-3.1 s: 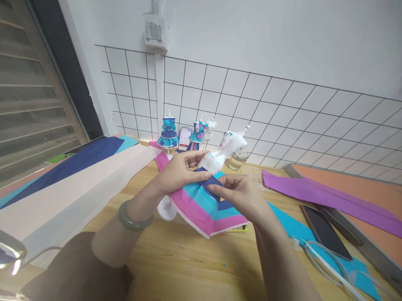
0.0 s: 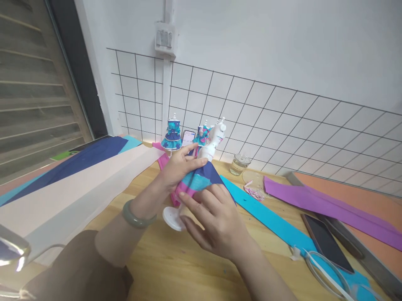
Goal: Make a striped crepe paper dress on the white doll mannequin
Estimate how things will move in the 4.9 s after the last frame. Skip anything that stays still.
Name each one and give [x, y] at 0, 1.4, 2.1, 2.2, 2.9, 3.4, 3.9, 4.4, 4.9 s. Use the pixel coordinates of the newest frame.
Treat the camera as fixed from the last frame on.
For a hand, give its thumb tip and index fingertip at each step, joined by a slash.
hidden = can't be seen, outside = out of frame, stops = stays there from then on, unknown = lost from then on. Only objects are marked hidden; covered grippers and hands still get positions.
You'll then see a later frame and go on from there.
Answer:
white doll mannequin: [209, 150] [223, 164] [221, 169] [221, 168] [219, 167] [219, 167] [221, 167] [221, 169] [219, 171]
striped crepe paper skirt: [197, 181] [209, 209] [210, 210] stops
left hand: [208, 159]/[201, 143] [219, 180]/[226, 163] [215, 188]/[224, 166] [215, 188]/[223, 166] [215, 186]/[222, 162] [214, 186]/[222, 163] [215, 187]/[221, 162] [217, 186]/[223, 164] [219, 189]/[224, 167]
right hand: [190, 213]/[183, 197] [218, 181]/[219, 190] [215, 185]/[219, 190] [216, 185]/[220, 190] [217, 190]/[215, 190] [218, 190]/[214, 189] [218, 187]/[218, 187] stops

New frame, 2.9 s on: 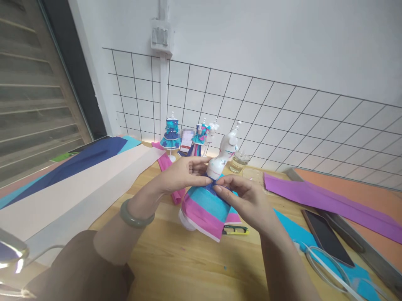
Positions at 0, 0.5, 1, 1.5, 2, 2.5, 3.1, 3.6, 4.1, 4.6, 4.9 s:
white doll mannequin: [218, 165] [218, 165] [219, 165] [219, 166] [218, 168] [207, 157] [203, 151] [207, 158] [215, 163] [219, 167] [218, 167]
striped crepe paper skirt: [207, 209] [210, 210] [209, 209] [209, 208] [210, 210] [204, 191] [198, 181] [195, 200] [203, 210] [209, 211] [211, 212]
left hand: [214, 183]/[221, 160] [213, 184]/[221, 161] [214, 185]/[220, 159] [216, 184]/[222, 161] [218, 187]/[222, 165] [211, 167]/[212, 162] [207, 159]/[207, 155] [207, 168]/[210, 152] [209, 175]/[216, 160] [213, 177]/[218, 159] [215, 183]/[225, 166]
right hand: [216, 187]/[215, 188] [218, 187]/[213, 187] [218, 185]/[217, 185] [216, 183]/[219, 186] [214, 185]/[218, 187] [206, 203]/[209, 179] [197, 202]/[189, 205] [220, 178]/[215, 176] [215, 186]/[220, 195] [212, 185]/[212, 192] [211, 185]/[212, 192]

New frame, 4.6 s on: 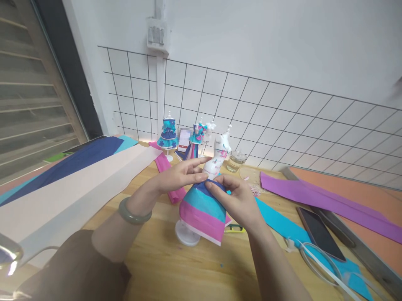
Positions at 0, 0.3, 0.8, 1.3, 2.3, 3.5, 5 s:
white doll mannequin: [214, 166] [213, 166] [210, 165] [212, 167] [214, 165] [201, 153] [212, 163]
striped crepe paper skirt: [204, 210] [206, 211] [201, 208] [205, 209] [208, 207] [199, 180] [197, 204]
left hand: [209, 176]/[214, 158] [210, 182]/[221, 165] [207, 180]/[217, 162] [207, 183]/[217, 163] [210, 183]/[218, 163] [205, 163]/[207, 160] [204, 173]/[211, 161]
right hand: [207, 184]/[208, 191] [207, 184]/[208, 190] [208, 187]/[203, 187] [211, 183]/[210, 191] [212, 182]/[212, 183] [200, 198]/[191, 200] [214, 189]/[211, 193]

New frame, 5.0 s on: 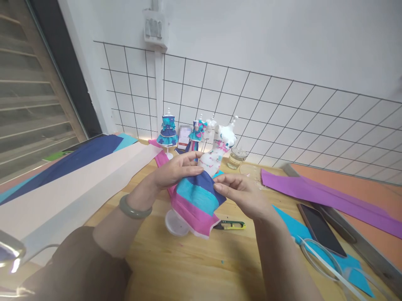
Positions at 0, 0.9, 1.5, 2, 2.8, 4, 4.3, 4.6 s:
white doll mannequin: [212, 160] [214, 158] [211, 161] [216, 170] [221, 168] [224, 165] stops
striped crepe paper skirt: [197, 201] [203, 197] [222, 208] [224, 214] [224, 209] [221, 204] stops
left hand: [204, 170]/[212, 158] [207, 167]/[217, 159] [206, 169]/[212, 164] [214, 179]/[220, 170] [218, 181]/[226, 168] [219, 183]/[227, 162] stops
right hand: [214, 187]/[211, 190] [214, 177]/[218, 184] [224, 203]/[217, 194] [214, 182]/[217, 191] [218, 180]/[227, 190] [223, 182]/[226, 190] stops

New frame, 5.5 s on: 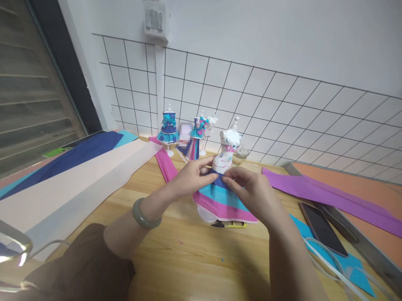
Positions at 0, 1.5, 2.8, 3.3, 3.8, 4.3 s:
white doll mannequin: [224, 161] [225, 162] [224, 163] [203, 150] [202, 148] [214, 158]
striped crepe paper skirt: [222, 200] [222, 202] [219, 202] [198, 176] [194, 174] [200, 190]
left hand: [220, 177]/[225, 155] [220, 181]/[231, 162] [221, 175]/[224, 161] [205, 157]/[207, 150] [202, 155]/[206, 147] [209, 166]/[211, 146]
right hand: [226, 178]/[223, 181] [221, 179]/[221, 179] [221, 177]/[224, 179] [204, 188]/[202, 179] [192, 195]/[189, 193] [215, 174]/[216, 183]

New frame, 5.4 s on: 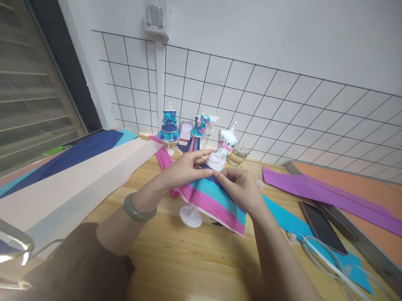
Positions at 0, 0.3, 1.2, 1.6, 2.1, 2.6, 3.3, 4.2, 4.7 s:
white doll mannequin: [218, 159] [217, 159] [217, 157] [219, 156] [220, 157] [220, 157] [216, 156] [208, 150] [214, 156]
striped crepe paper skirt: [213, 199] [213, 199] [217, 199] [213, 197] [214, 198] [215, 197] [213, 193] [199, 185] [203, 190]
left hand: [216, 172]/[217, 149] [214, 173]/[217, 150] [213, 170]/[215, 147] [214, 171]/[217, 146] [215, 172]/[218, 146] [216, 171]/[218, 147] [215, 166]/[213, 148] [208, 159]/[209, 148] [211, 164]/[211, 145]
right hand: [214, 172]/[219, 186] [215, 172]/[222, 187] [216, 173]/[214, 176] [218, 174]/[213, 173] [218, 175]/[212, 175] [219, 171]/[219, 176] [218, 172]/[222, 172] [217, 172]/[216, 174] [217, 175]/[222, 185]

